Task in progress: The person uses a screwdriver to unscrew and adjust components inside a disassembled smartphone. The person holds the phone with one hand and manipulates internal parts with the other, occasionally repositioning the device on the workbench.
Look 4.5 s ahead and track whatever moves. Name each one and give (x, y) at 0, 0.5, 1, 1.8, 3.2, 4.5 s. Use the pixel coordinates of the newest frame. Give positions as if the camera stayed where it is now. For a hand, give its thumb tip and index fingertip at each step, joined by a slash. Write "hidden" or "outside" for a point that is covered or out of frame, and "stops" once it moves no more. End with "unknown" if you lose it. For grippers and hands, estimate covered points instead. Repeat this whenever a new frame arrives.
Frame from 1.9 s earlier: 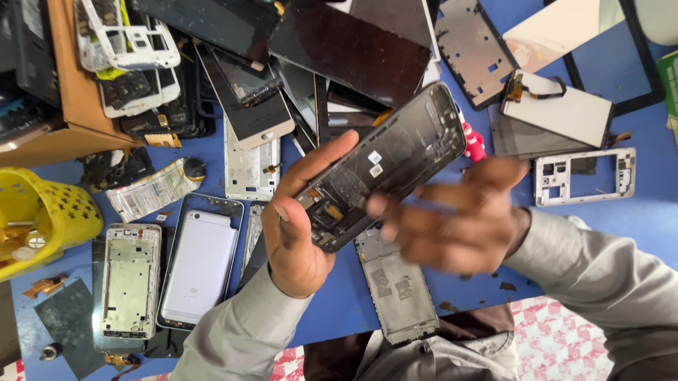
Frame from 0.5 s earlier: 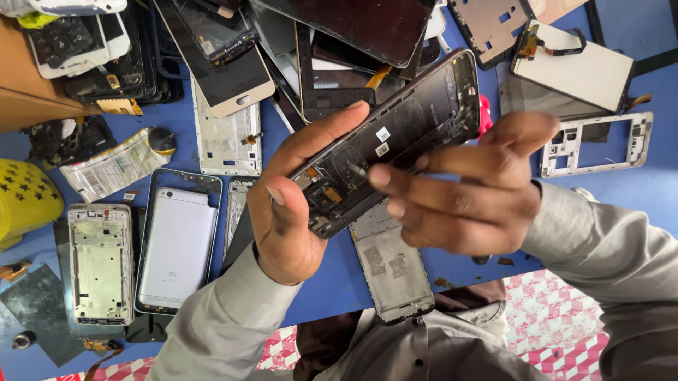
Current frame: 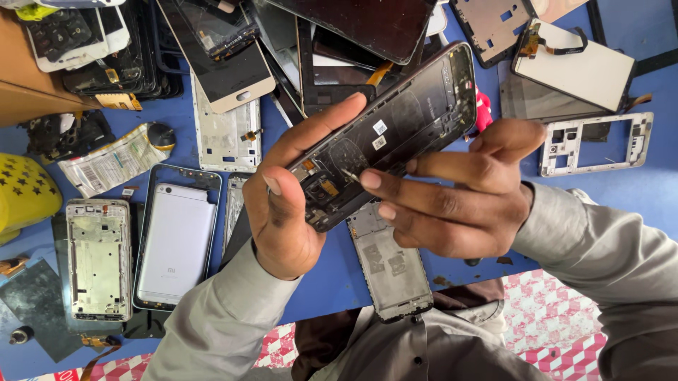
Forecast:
black phone back housing: (383, 138) (380, 136) (381, 139) (382, 135) (370, 132) (376, 108)
red and black screwdriver: (403, 213) (407, 203) (402, 207) (401, 211) (401, 217) (415, 206)
left hand: (265, 179)/(349, 113) (263, 182)/(348, 115) (263, 184)/(349, 116) (261, 182)/(345, 113) (251, 179)/(334, 108) (304, 162)/(320, 110)
right hand: (391, 207)/(404, 204) (390, 217)/(402, 204) (387, 210)/(397, 196) (387, 206)/(398, 206) (391, 223)/(397, 210) (403, 199)/(409, 194)

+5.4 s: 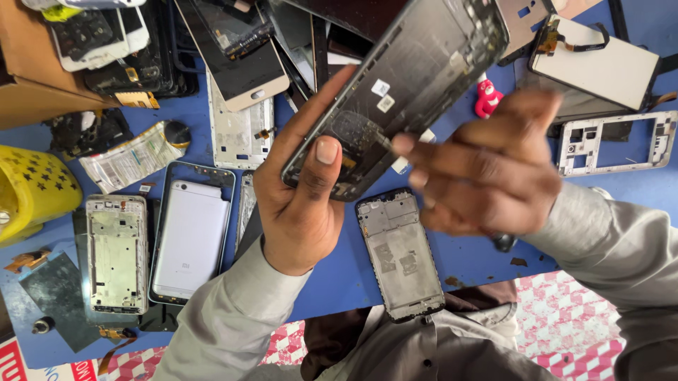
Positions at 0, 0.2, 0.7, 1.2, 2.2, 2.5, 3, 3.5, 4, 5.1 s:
black phone back housing: (394, 95) (396, 96) (398, 99) (398, 99) (397, 103) (393, 109) (392, 104) (409, 160) (343, 176) (335, 159)
red and black screwdriver: (435, 184) (435, 183) (437, 178) (437, 175) (440, 178) (432, 190) (516, 131) (609, 43) (484, 118) (593, 259)
left hand: (327, 144)/(344, 93) (330, 145)/(350, 98) (332, 146)/(353, 98) (335, 146)/(352, 101) (333, 146)/(356, 103) (326, 146)/(350, 108) (317, 155)/(350, 99) (317, 168)/(371, 101) (258, 184)/(343, 109) (234, 138)/(357, 126)
right hand: (409, 197)/(415, 186) (415, 185)/(425, 187) (408, 181)/(415, 188) (413, 184)/(426, 190) (409, 175)/(419, 188) (393, 185)/(406, 188) (465, 197)/(497, 149) (507, 96)/(538, 68) (433, 152)/(448, 143) (481, 279)/(499, 248)

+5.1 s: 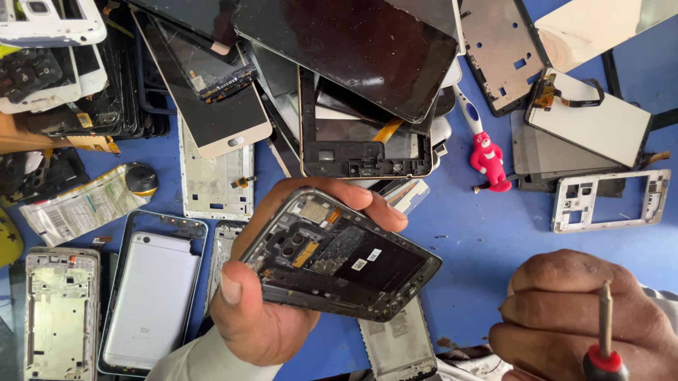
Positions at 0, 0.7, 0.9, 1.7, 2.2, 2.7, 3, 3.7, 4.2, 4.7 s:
black phone back housing: (337, 256) (338, 266) (334, 267) (335, 262) (333, 257) (342, 267) (336, 288) (342, 274) (346, 260) (343, 251)
red and black screwdriver: (604, 358) (604, 369) (604, 361) (634, 368) (565, 332) (472, 283) (410, 304) (390, 313) (395, 288) (386, 288)
left hand: (223, 270)/(355, 197) (215, 284)/(353, 201) (213, 282)/(350, 201) (212, 274)/(355, 196) (212, 272)/(351, 195) (221, 284)/(358, 190) (188, 321)/(359, 195) (272, 248)/(355, 182) (277, 236)/(343, 172) (287, 225)/(338, 175)
right hand: (484, 366)/(503, 332) (479, 366)/(505, 335) (478, 367)/(505, 335) (490, 334)/(521, 334) (514, 355)/(529, 337) outside/(428, 297) (436, 370)/(414, 306) (384, 310)/(390, 307) (382, 305)/(388, 300) (390, 300)/(393, 298)

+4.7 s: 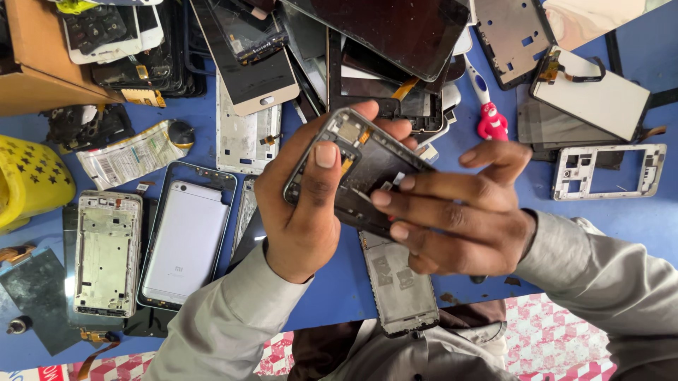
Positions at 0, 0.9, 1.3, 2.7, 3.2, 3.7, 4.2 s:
red and black screwdriver: (400, 222) (410, 219) (414, 216) (413, 223) (415, 224) (410, 227) (406, 229)
left hand: (322, 146)/(363, 117) (331, 153)/(367, 122) (336, 156)/(368, 128) (337, 157)/(371, 131) stops
right hand: (403, 235)/(407, 228) (411, 231)/(419, 223) (417, 232)/(426, 227) (418, 237)/(429, 233) (417, 237)/(429, 234) (421, 240)/(431, 237) (411, 237)/(422, 236)

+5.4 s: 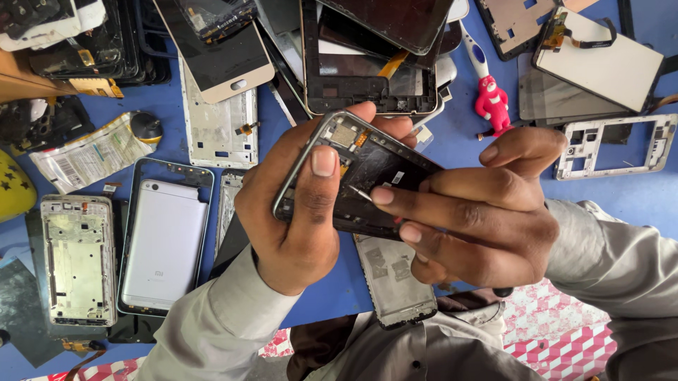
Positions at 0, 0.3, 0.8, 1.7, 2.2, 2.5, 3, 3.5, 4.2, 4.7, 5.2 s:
right hand: (407, 238)/(418, 237) (420, 241)/(434, 238) (402, 231)/(417, 238) (414, 254)/(426, 238) (394, 237)/(410, 238) (425, 235)/(435, 236) (410, 248)/(425, 234) (415, 234)/(427, 231) (420, 239)/(437, 234) (399, 229)/(414, 234) (400, 218)/(408, 229)

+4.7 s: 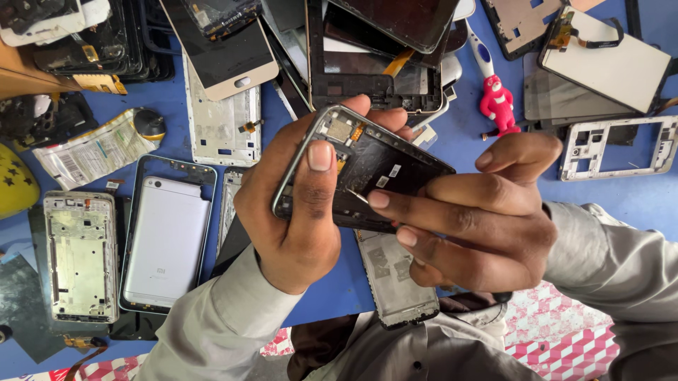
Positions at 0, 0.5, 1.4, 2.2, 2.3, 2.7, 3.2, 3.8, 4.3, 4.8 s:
red and black screwdriver: (403, 226) (401, 225) (402, 221) (400, 219) (402, 214) (404, 214) (403, 220) (404, 220) (408, 211) (403, 216)
right hand: (397, 227)/(412, 232) (398, 215)/(406, 227) (406, 225)/(418, 226) (407, 229)/(420, 224) (405, 231)/(419, 226) (406, 241)/(425, 228) (411, 227)/(424, 226) stops

